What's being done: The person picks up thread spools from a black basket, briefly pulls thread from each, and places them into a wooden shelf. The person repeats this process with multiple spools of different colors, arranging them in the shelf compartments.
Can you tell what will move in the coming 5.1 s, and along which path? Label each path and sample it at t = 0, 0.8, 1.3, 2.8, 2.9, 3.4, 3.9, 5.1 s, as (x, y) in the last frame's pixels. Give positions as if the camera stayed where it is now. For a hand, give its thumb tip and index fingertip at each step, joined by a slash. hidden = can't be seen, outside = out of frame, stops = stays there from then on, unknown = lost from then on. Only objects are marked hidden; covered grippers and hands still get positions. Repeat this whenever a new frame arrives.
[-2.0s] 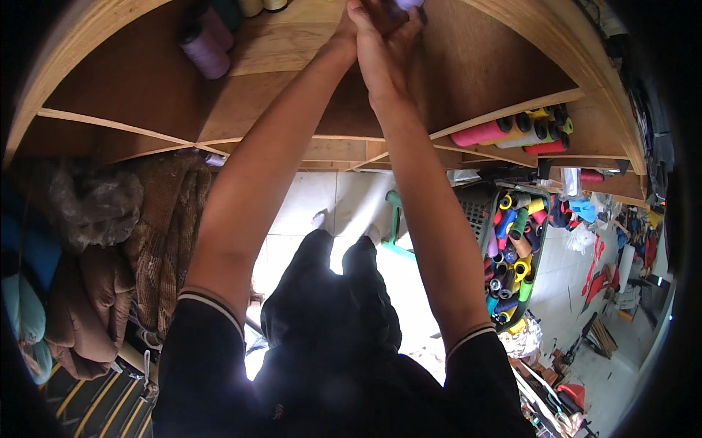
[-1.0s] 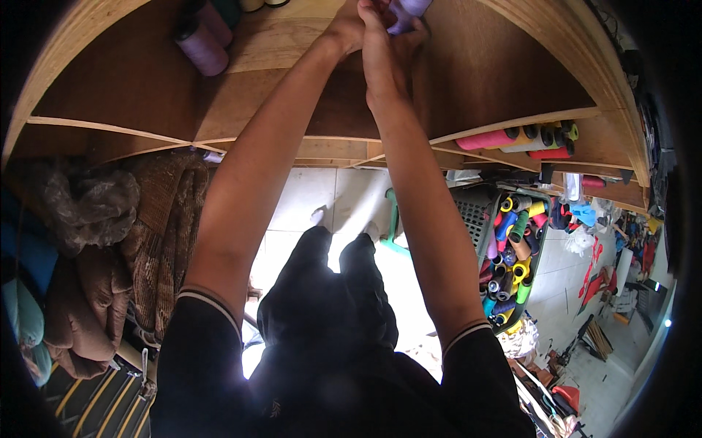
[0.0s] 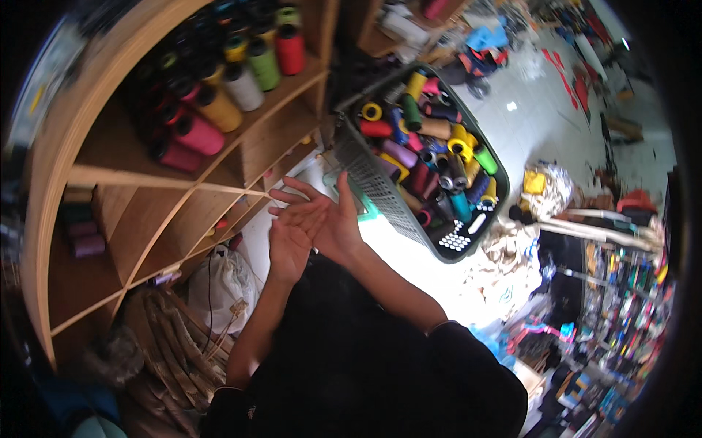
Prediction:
lavender thread spool: (399, 153) (386, 158) (415, 140) (389, 144) (393, 143) (383, 149) (391, 144) (373, 141)
left hand: (257, 219)/(304, 201) (252, 297)/(258, 302) (363, 174)/(359, 168) (417, 170)/(377, 130) (415, 168)/(380, 132) (400, 160)/(379, 136) (405, 158)/(384, 133) (371, 144)/(371, 128)
right hand: (345, 175)/(290, 183) (398, 162)/(400, 164) (440, 161)/(442, 157) (425, 166)/(428, 155) (427, 165)/(430, 155) (437, 161)/(443, 153) (423, 161)/(428, 151) (400, 178)/(397, 131)

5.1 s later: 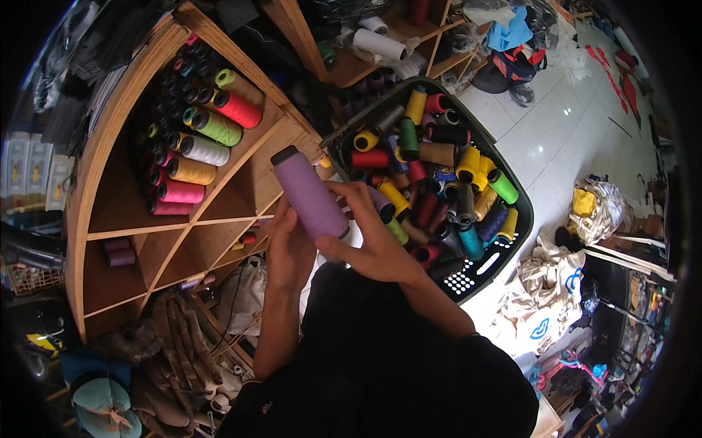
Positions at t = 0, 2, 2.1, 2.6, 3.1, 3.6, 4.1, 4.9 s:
lavender thread spool: (309, 196) hidden hidden hidden hidden hidden hidden (444, 257)
dark red thread spool: (426, 255) (426, 255) (426, 255) (432, 224) (401, 179) stops
right hand: (321, 240)/(328, 186) (432, 261)/(435, 249) (424, 259)/(431, 247) (426, 230)/(438, 218) (417, 254)/(427, 242) (421, 233)/(426, 234) (425, 232)/(420, 236) (448, 270)/(458, 258)

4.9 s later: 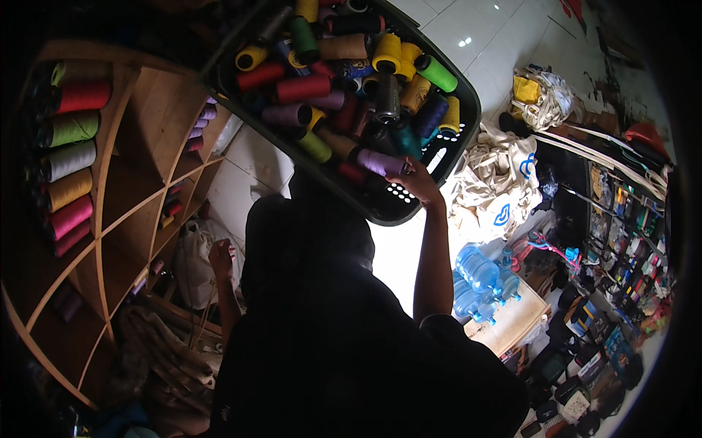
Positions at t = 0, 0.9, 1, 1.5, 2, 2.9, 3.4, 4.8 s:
lavender thread spool: (381, 163) (274, 160) (272, 159) (256, 155) (165, 201) (112, 306) (115, 329) (71, 276)
left hand: (226, 240)/(227, 240) (291, 185)/(275, 152) (293, 183)/(276, 151) (261, 175)/(251, 146) (179, 228)/(166, 185) (113, 318)/(115, 294) (110, 340)/(115, 317) (73, 282)/(69, 266)
right hand: (389, 177)/(397, 161) (274, 173)/(283, 136) (275, 164)/(282, 139) (364, 120)/(368, 102) (177, 200)/(157, 191) (108, 302)/(101, 293) (108, 299)/(100, 298) (84, 290)/(79, 262)

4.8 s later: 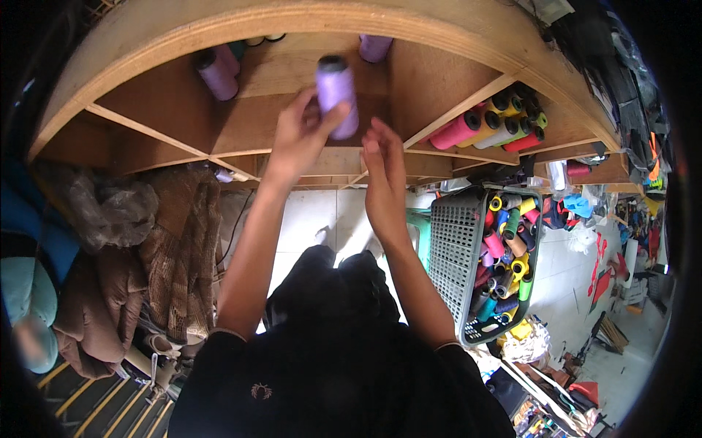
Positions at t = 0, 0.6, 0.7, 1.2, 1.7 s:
lavender thread spool: (337, 97) (382, 46) (381, 45) (384, 47) hidden
left hand: (348, 108)/(337, 90) (382, 59)/(375, 43) (380, 61)/(372, 43) (359, 52)/(363, 47) (400, 212)/(402, 209)
right hand: (367, 140)/(373, 121) (346, 57)/(392, 62) (342, 56)/(391, 60) (324, 75)/(380, 57) (420, 207)/(384, 203)

